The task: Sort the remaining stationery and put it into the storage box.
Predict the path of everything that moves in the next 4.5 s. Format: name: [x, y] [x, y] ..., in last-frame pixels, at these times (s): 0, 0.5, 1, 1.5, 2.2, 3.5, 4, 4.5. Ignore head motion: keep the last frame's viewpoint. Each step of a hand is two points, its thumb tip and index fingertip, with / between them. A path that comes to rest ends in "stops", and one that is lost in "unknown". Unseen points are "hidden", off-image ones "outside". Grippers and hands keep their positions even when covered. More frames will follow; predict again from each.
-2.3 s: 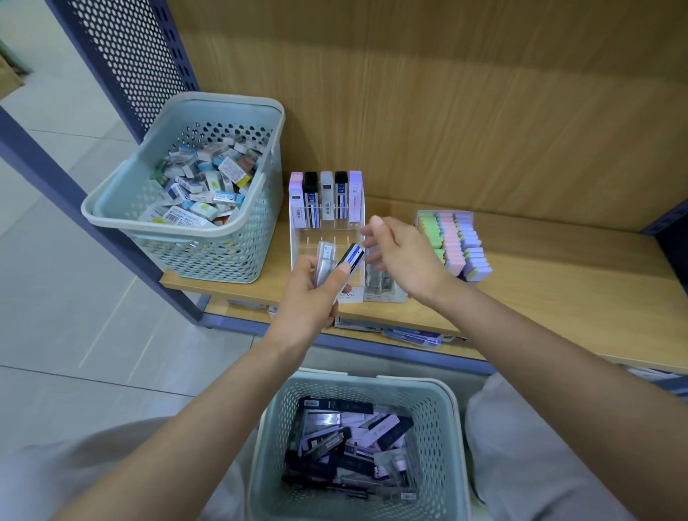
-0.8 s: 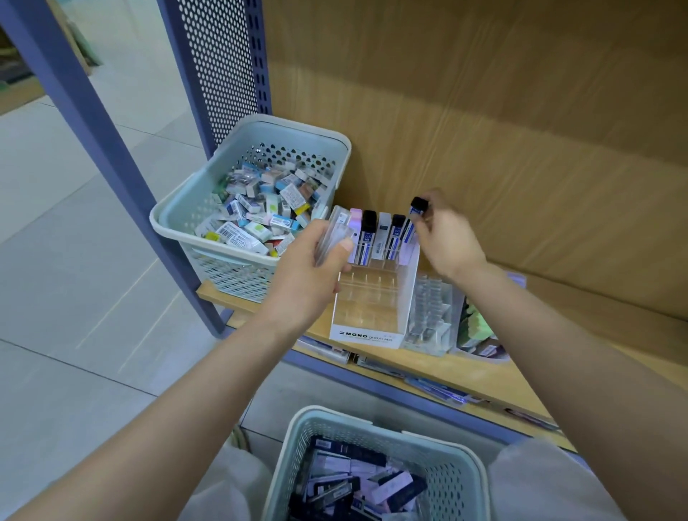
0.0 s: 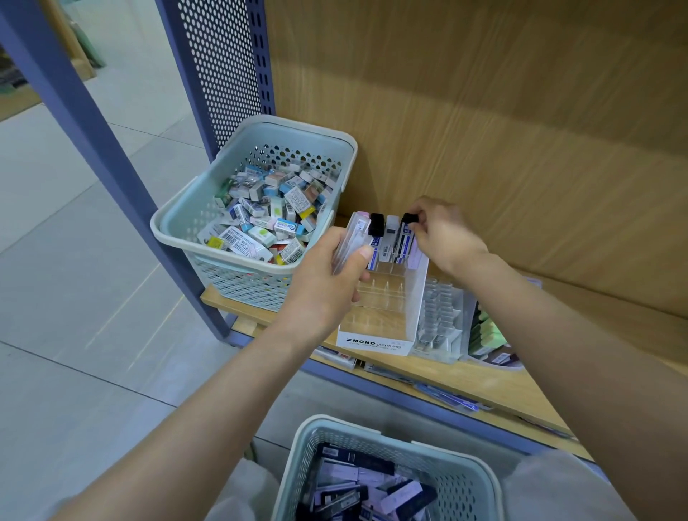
clear plastic lead case: [354, 241] [354, 238] [370, 261] [419, 271] [476, 310] hidden hidden hidden
clear plastic lead case: [348, 240] [348, 236] [364, 244] [378, 242] [391, 252] [439, 307] [513, 356] hidden
left hand: [368, 239]/[378, 243] [368, 236]/[375, 241] [356, 254]/[376, 265] [387, 250]/[393, 267] [392, 255]/[392, 271] [433, 304]/[433, 295] [504, 331]/[504, 321] [397, 352]/[430, 328]
right hand: [413, 219]/[409, 212] [414, 230]/[409, 218] [412, 216]/[398, 216] [432, 272]/[439, 263] [477, 288]/[483, 279] [445, 324]/[446, 307] [497, 362]/[496, 312] [459, 333]/[456, 322]

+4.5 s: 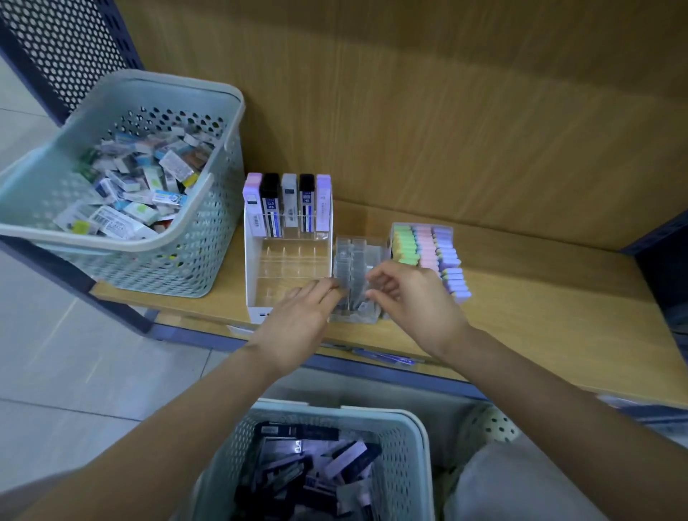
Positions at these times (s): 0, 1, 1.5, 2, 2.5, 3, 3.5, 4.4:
lavender lead case: hidden hidden hidden hidden [347, 470] [461, 484] [462, 505] [478, 513]
clear plastic lead case: hidden hidden hidden hidden [335, 453] [451, 468] [450, 490] [469, 487]
left hand: [312, 320]/[344, 291] [290, 391]/[324, 362] [281, 486]/[289, 454] [296, 465]/[292, 463] [334, 464]/[333, 455] [355, 484]/[354, 466] [376, 495]/[370, 496] [368, 464]/[382, 462]
right hand: [366, 290]/[363, 280] [374, 415]/[353, 380] [342, 467]/[330, 439] [336, 450]/[340, 448] [335, 450]/[337, 461] [455, 464]/[450, 465] [455, 479]/[447, 484] [470, 482]/[466, 493]

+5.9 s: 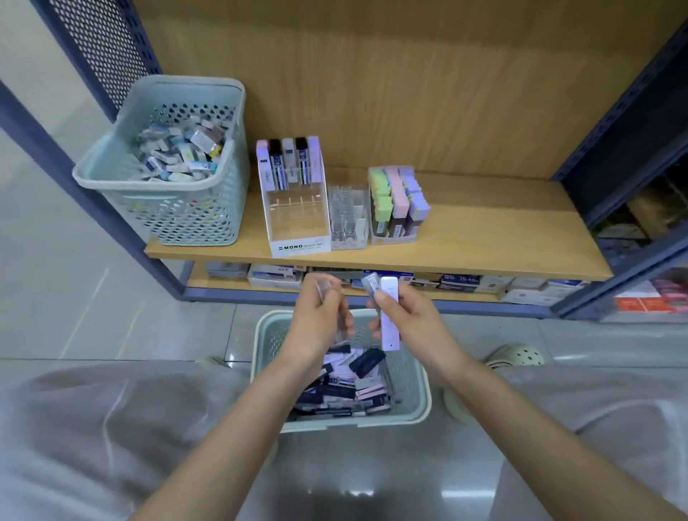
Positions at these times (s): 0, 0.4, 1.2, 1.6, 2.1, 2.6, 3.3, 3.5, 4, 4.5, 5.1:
lavender lead case: [389, 313] [344, 267] [298, 187] [312, 186] [307, 192] [300, 186] [316, 160] stops
clear plastic lead case: [372, 286] [372, 237] [373, 175] [358, 189] hidden hidden hidden hidden hidden hidden hidden
clear plastic lead case: [327, 293] [319, 277] [282, 196] [296, 195] [290, 200] [272, 207] [243, 193] [247, 193] [275, 199] [362, 175] [358, 191]
clear plastic lead case: [323, 294] [313, 278] [278, 198] [292, 196] [286, 202] [267, 209] [240, 195] [244, 195] [274, 219] [279, 207] [298, 203]
left hand: [337, 282]/[344, 284] [345, 273]/[337, 276] [299, 187]/[293, 193] [315, 186]/[305, 193] [310, 192]/[301, 197] [294, 199]/[282, 196] [248, 182]/[258, 189] [248, 178]/[263, 189] [256, 168]/[297, 202] [282, 199]/[293, 179] [303, 200]/[307, 193]
right hand: [374, 289]/[366, 291] [331, 252]/[330, 257] [384, 173]/[374, 169] [361, 179]/[355, 178] [352, 178]/[346, 167] [293, 172]/[295, 167] [322, 145]/[314, 142] [325, 149]/[320, 137] [269, 199]/[268, 193] [373, 160]/[371, 158] [359, 177]/[358, 173]

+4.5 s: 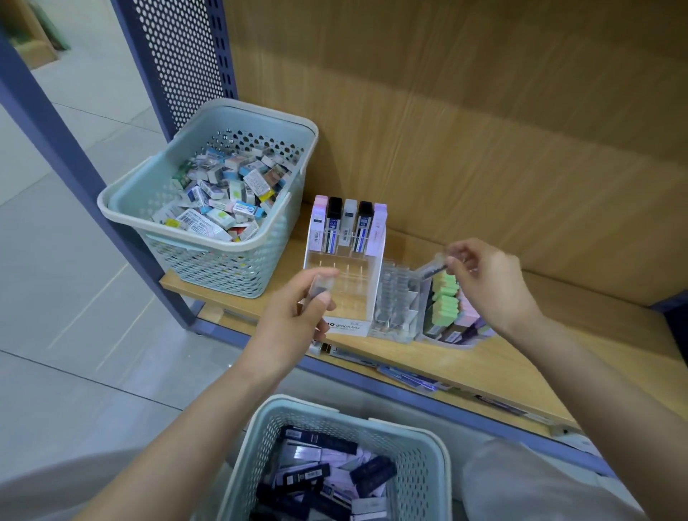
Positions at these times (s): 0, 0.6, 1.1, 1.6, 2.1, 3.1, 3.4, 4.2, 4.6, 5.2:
clear plastic lead case: [430, 269] [416, 277] hidden hidden hidden hidden hidden hidden hidden hidden
clear plastic lead case: [319, 301] [344, 293] [352, 295] [395, 295] [436, 265] [414, 283] [413, 284] hidden hidden hidden
navy blue lead case: [373, 474] [373, 474] [373, 474] [373, 474] [373, 474] [373, 474] [373, 474] [373, 474] [364, 477] [360, 487]
left hand: [325, 289]/[346, 270] [350, 290]/[358, 285] [357, 293]/[365, 291] [388, 297]/[389, 291] [394, 298]/[406, 282] [386, 315]/[409, 288] [381, 316]/[408, 288] [319, 469]/[328, 454] [304, 490]/[314, 458] [301, 471]/[309, 463]
right hand: [448, 256]/[446, 251] [422, 262]/[421, 256] [420, 265]/[413, 257] [403, 298]/[408, 288] [446, 255]/[444, 245] [416, 273]/[411, 267] [418, 273]/[412, 269] [379, 469]/[373, 456] [382, 499]/[366, 446] [364, 475]/[361, 458]

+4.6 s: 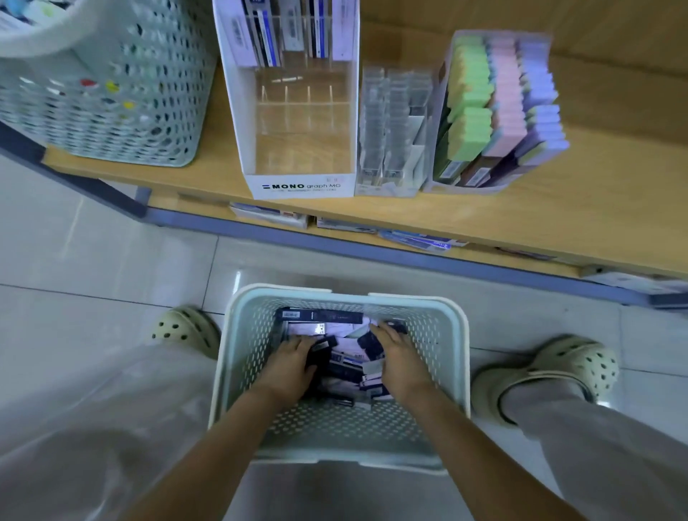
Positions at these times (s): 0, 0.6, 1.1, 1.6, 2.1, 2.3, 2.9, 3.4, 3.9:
black and blue striped lead case: [321, 346] [320, 337] [408, 358] [505, 388] [495, 386] [494, 389] [494, 402] [508, 410] [506, 324]
navy blue lead case: [373, 343] [370, 351] [433, 351] [543, 396] [527, 390] [526, 393] [522, 440] [510, 415] [411, 310]
pale gray lead case: hidden hidden hidden hidden hidden hidden [411, 347] [476, 397] [331, 254]
pale pink lead case: hidden hidden hidden hidden hidden hidden [413, 362] [479, 416] [340, 301]
left hand: [313, 363]/[319, 332] [307, 347]/[314, 338] [394, 371]/[395, 383] [394, 374]/[388, 349] [384, 375]/[372, 356] [383, 376]/[367, 367] [404, 375]/[415, 384] [505, 432]/[516, 424] [378, 283]/[397, 315]
right hand: [394, 360]/[373, 315] [373, 341]/[369, 326] [405, 344]/[407, 354] [520, 370]/[512, 374] [508, 370]/[502, 375] [508, 373]/[500, 375] [510, 392]/[497, 380] [533, 412]/[493, 387] [525, 292]/[506, 309]

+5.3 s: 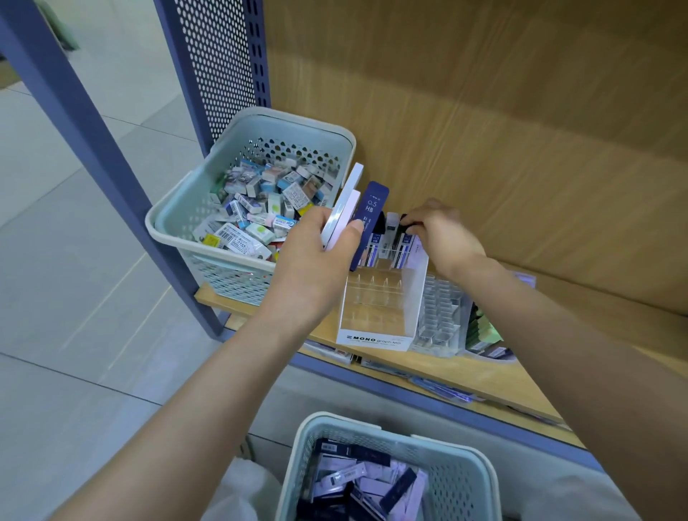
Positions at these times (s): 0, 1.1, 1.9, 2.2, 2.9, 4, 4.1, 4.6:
navy blue lead case: [368, 220] [386, 295] [417, 232] [408, 243] hidden [401, 251] stops
pale gray lead case: [342, 202] [362, 214] [343, 202] [347, 208] [368, 242] [419, 224] [413, 214] [390, 231]
pale pink lead case: [345, 218] [362, 231] [351, 214] [357, 218] [377, 252] [355, 230] [352, 230] [338, 238]
left hand: [358, 209]/[361, 220] [378, 233]/[377, 243] [335, 210]/[340, 235] [342, 217]/[343, 233] [364, 249]/[365, 248] [351, 227]/[363, 221] [346, 226]/[358, 220] [325, 234]/[338, 219]
right hand: [421, 222]/[402, 220] [376, 313]/[383, 270] [423, 223]/[419, 217] [427, 229]/[411, 220] [410, 214]/[387, 215] [419, 216]/[429, 203] [416, 206]/[422, 194] [393, 216]/[393, 212]

